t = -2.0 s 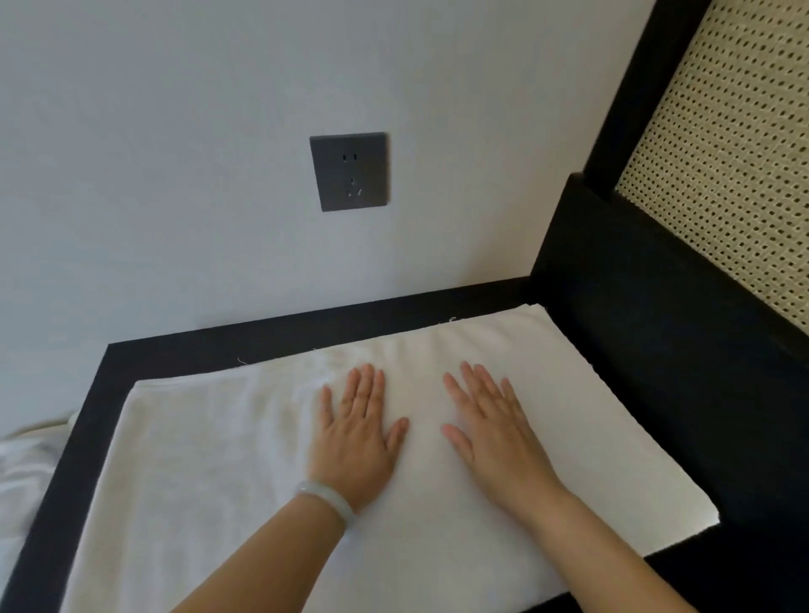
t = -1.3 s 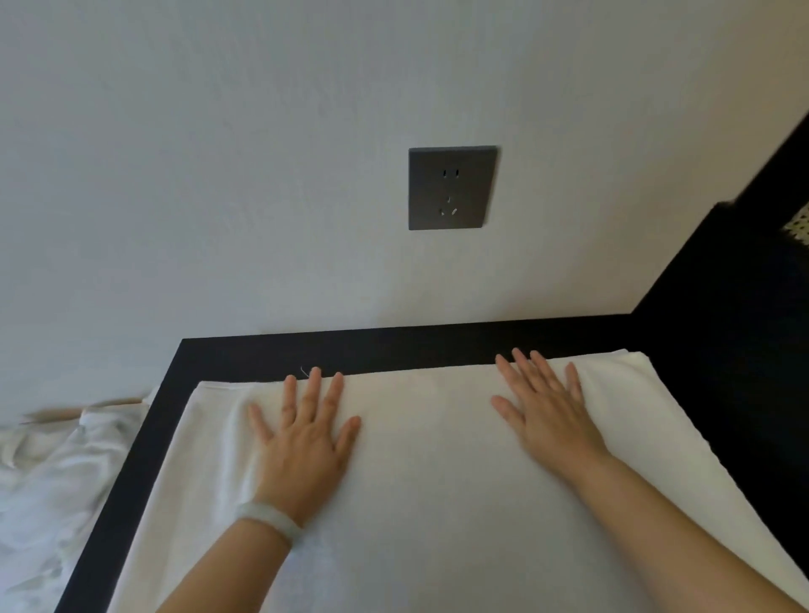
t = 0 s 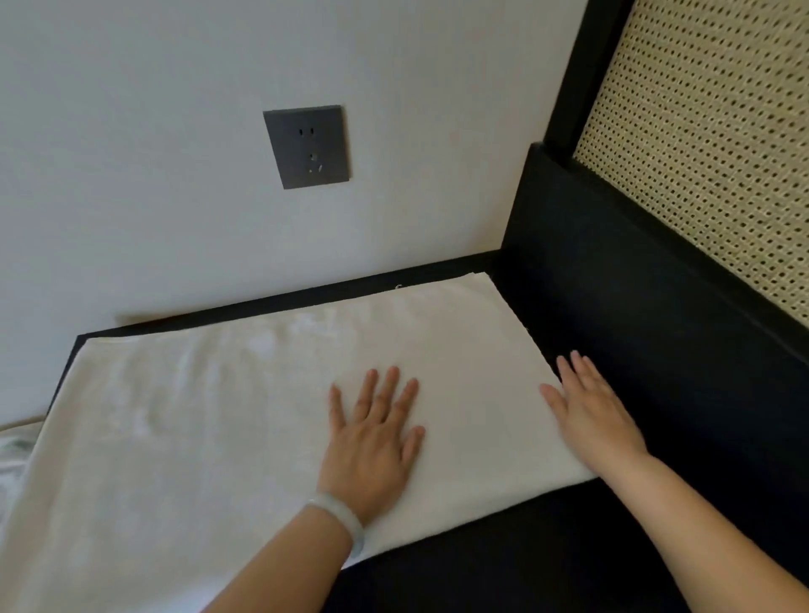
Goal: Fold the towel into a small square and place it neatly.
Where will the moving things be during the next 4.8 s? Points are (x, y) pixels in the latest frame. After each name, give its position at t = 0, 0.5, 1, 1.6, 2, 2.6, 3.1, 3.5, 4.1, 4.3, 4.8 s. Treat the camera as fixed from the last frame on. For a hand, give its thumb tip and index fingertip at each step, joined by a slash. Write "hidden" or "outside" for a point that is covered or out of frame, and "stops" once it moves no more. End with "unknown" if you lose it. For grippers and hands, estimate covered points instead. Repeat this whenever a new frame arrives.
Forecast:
white towel: (291, 436) (291, 436) (299, 455) (234, 467) (219, 469) (219, 455) (227, 456) (244, 452) stops
left hand: (415, 424)/(411, 375) (412, 423)/(411, 374) (392, 452)/(377, 397) (258, 394)/(280, 379) (246, 420)/(273, 412) (286, 426)/(270, 410) (289, 441)/(267, 419) (321, 410)/(302, 362) (309, 416)/(303, 372) (304, 420)/(287, 371) (323, 511)/(269, 490)
right hand: (547, 381)/(563, 350) (544, 426)/(554, 379) (542, 382)/(548, 386) (396, 367)/(385, 344) (296, 407)/(291, 400) (267, 356)/(284, 306) (284, 351)/(295, 312) (350, 334)/(370, 302) (338, 393)/(353, 351) (329, 402)/(350, 352) (344, 457)/(357, 401)

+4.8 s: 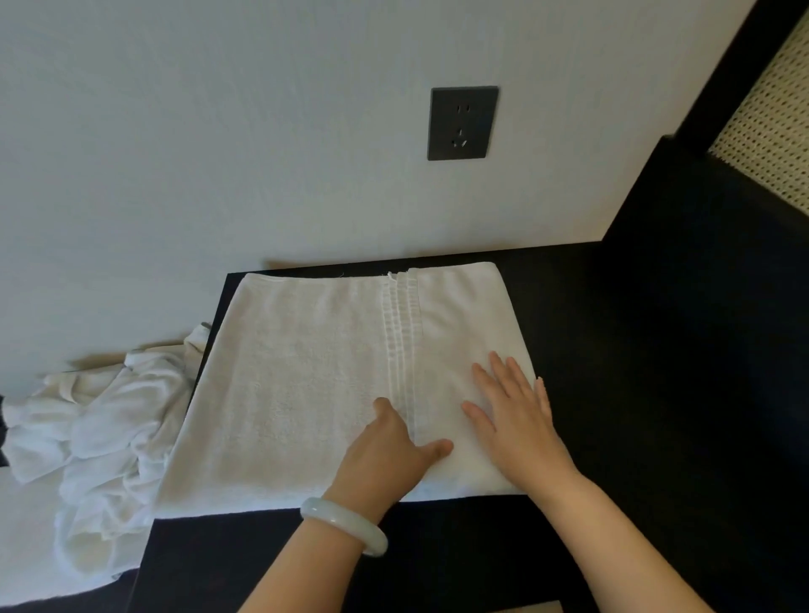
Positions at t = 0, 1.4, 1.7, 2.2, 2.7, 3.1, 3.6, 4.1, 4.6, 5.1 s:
white towel: (354, 389) (354, 389) (354, 389) (354, 389) (354, 389) (369, 370) (370, 377) (366, 384) (368, 387) (370, 391)
left hand: (451, 439)/(400, 416) (458, 393)/(431, 337) (460, 397)/(454, 352) (443, 342)/(432, 305) (425, 314)/(385, 286) (426, 281)/(418, 278) (430, 274)/(407, 271) (428, 294)/(399, 258) (435, 282)/(408, 278) (427, 290)/(401, 291)
right hand: (466, 400)/(474, 355) (496, 388)/(491, 340) (470, 403)/(482, 356) (468, 330)/(481, 297) (486, 281)/(484, 262) (436, 257)/(424, 261) (463, 264)/(481, 285) (463, 265)/(480, 282) (466, 256)/(479, 278) (463, 258)/(481, 281)

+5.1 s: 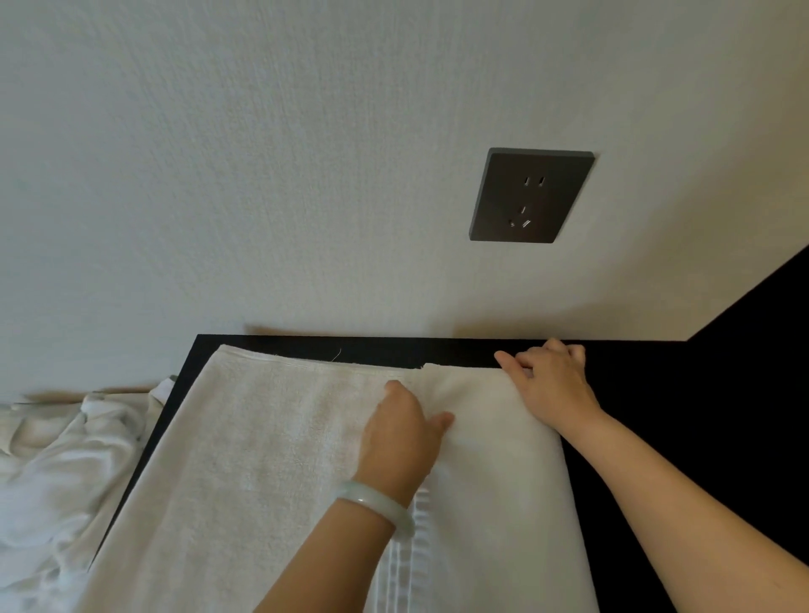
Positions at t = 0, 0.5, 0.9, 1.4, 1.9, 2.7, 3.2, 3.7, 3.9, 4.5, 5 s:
white towel: (360, 493) (354, 500) (354, 500) (354, 500) (366, 514) (364, 510) (432, 586) (460, 548) (428, 563) outside outside
left hand: (448, 403)/(412, 399) (441, 410)/(414, 347) (447, 443)/(437, 387) (377, 530)/(359, 457) (335, 557)/(323, 483) (156, 603)/(138, 569) outside/(413, 520) outside/(486, 525) outside/(462, 568) (237, 531)/(224, 522) (219, 481)/(202, 495)
right hand: (501, 353)/(521, 390) (482, 363)/(498, 341) (466, 422)/(483, 377) (427, 547)/(455, 467) (384, 611)/(421, 514) outside/(423, 519) (576, 531)/(560, 515) (533, 543)/(534, 516) (495, 505)/(472, 481) (526, 500)/(540, 504) (509, 459)/(516, 462)

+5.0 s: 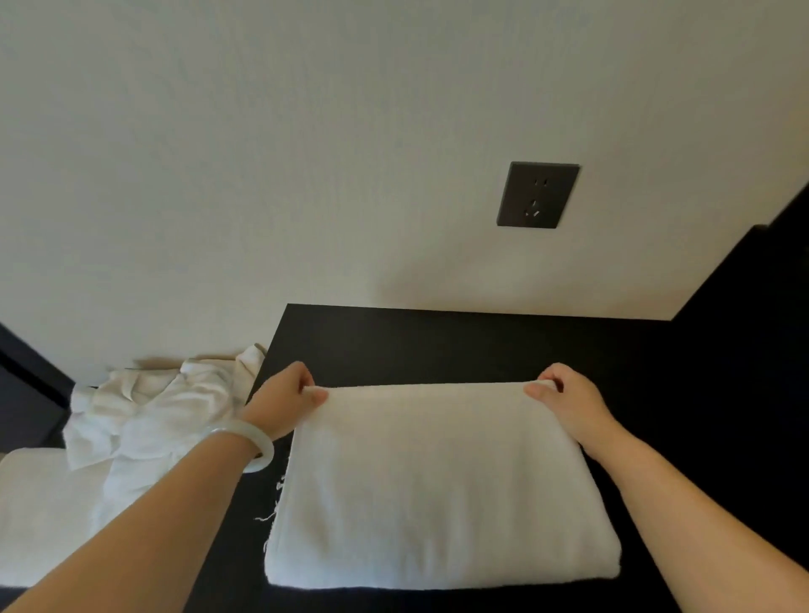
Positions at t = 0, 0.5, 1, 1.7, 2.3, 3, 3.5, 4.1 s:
white towel: (440, 483) (438, 472) (438, 459) (438, 459) (443, 448) (440, 454) stops
left hand: (320, 386)/(310, 392) (322, 375)/(325, 388) (430, 443)/(418, 393) (533, 438)/(534, 387) (531, 436)/(529, 388) (500, 427)/(501, 381) (397, 393)/(386, 355) (298, 451)/(299, 450)
right hand: (526, 386)/(531, 387) (533, 380)/(528, 380) (467, 426)/(467, 382) (572, 416)/(569, 401) (582, 471)/(585, 494) (540, 446)/(548, 405) (495, 392)/(504, 362) (323, 401)/(333, 365)

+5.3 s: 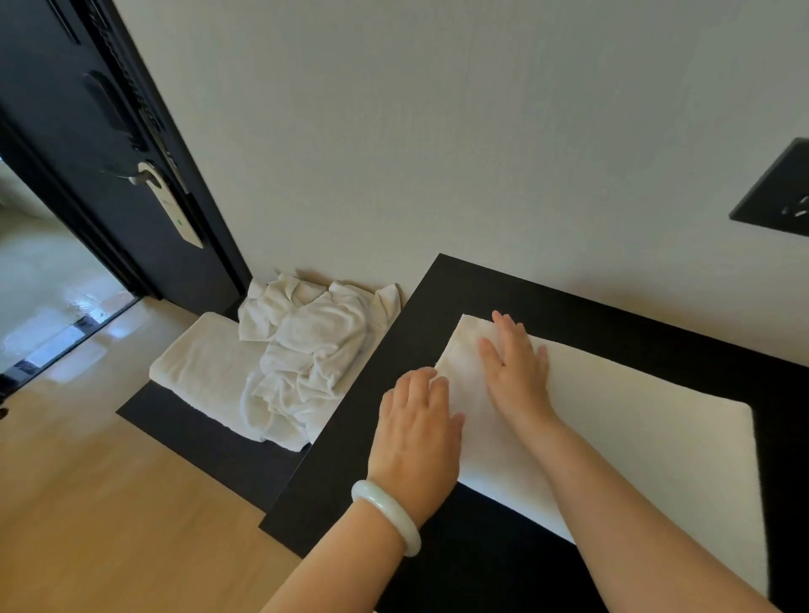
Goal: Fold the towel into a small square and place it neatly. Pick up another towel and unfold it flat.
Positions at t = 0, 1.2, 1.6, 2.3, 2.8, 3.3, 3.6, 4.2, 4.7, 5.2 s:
white towel: (600, 455) (600, 455) (600, 455) (580, 453) (429, 445) (162, 430) (181, 395) (219, 362) (234, 369) (223, 340)
left hand: (461, 412)/(446, 380) (485, 368)/(472, 328) (517, 404)/(516, 352) (461, 353)/(432, 371) (334, 375)/(328, 382) (97, 402)/(108, 395) (110, 372)/(116, 368) (173, 326)/(181, 323) (181, 338)/(184, 321) (239, 355)/(252, 316)
right hand: (488, 339)/(496, 312) (673, 424)/(701, 391) (669, 459)/(704, 418) (725, 468)/(709, 468) (545, 403)/(553, 396) (209, 386)/(244, 375) (228, 381)/(249, 370) (252, 354)/(266, 351) (260, 366)/(274, 363) (287, 351)/(315, 315)

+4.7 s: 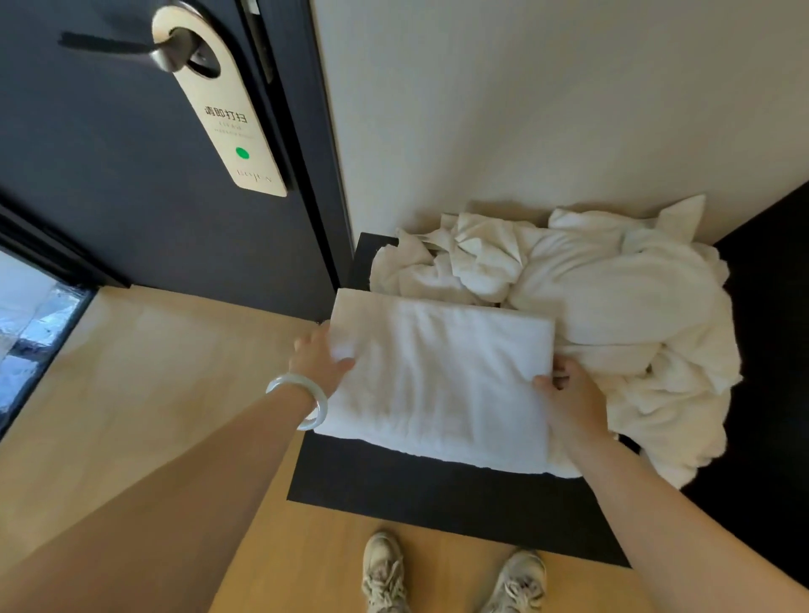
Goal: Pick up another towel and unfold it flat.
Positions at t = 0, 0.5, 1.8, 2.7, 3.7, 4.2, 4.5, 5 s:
white towel: (440, 379) (392, 343) stops
white towel: (626, 297) (626, 297) outside outside outside outside hidden outside
left hand: (351, 358)/(329, 328) (531, 371)/(522, 299) outside outside outside outside unknown
right hand: (540, 373)/(544, 361) (609, 344)/(659, 276) unknown

